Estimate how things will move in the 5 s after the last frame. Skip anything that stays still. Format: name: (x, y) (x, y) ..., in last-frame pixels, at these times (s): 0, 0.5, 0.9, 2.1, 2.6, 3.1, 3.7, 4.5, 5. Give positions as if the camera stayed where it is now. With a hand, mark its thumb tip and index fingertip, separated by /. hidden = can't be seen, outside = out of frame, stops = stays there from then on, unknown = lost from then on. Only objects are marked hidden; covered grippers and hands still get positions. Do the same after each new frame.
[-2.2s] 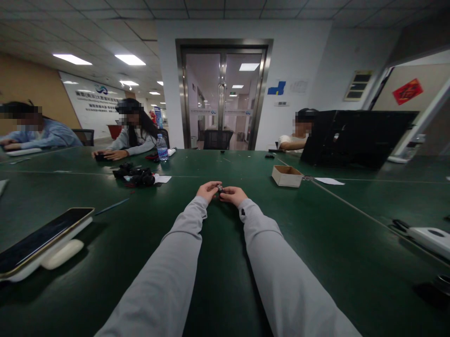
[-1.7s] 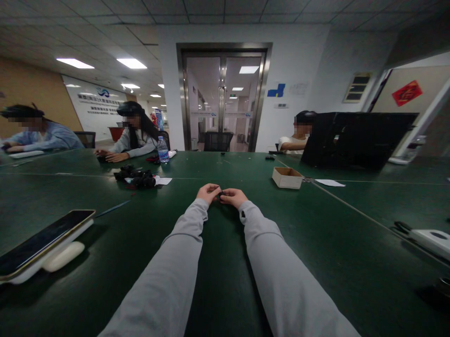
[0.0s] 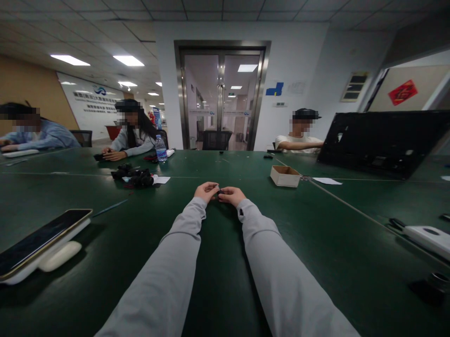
small black lens module with metal ring: (219, 193) (218, 192) (221, 188) hidden hidden hidden (20, 307) stops
small black lens module with metal ring: (431, 288) (431, 288) (431, 288) (431, 288) (379, 261) (241, 202) (224, 190) stops

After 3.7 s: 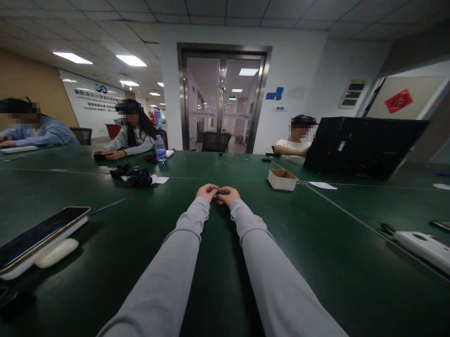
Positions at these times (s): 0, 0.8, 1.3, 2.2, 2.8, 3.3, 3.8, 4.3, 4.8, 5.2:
right hand: (215, 196)/(217, 191) (221, 191)/(221, 188) (221, 192)/(221, 187) (220, 194)/(221, 187) (220, 194)/(220, 187) (221, 190)/(221, 188) stops

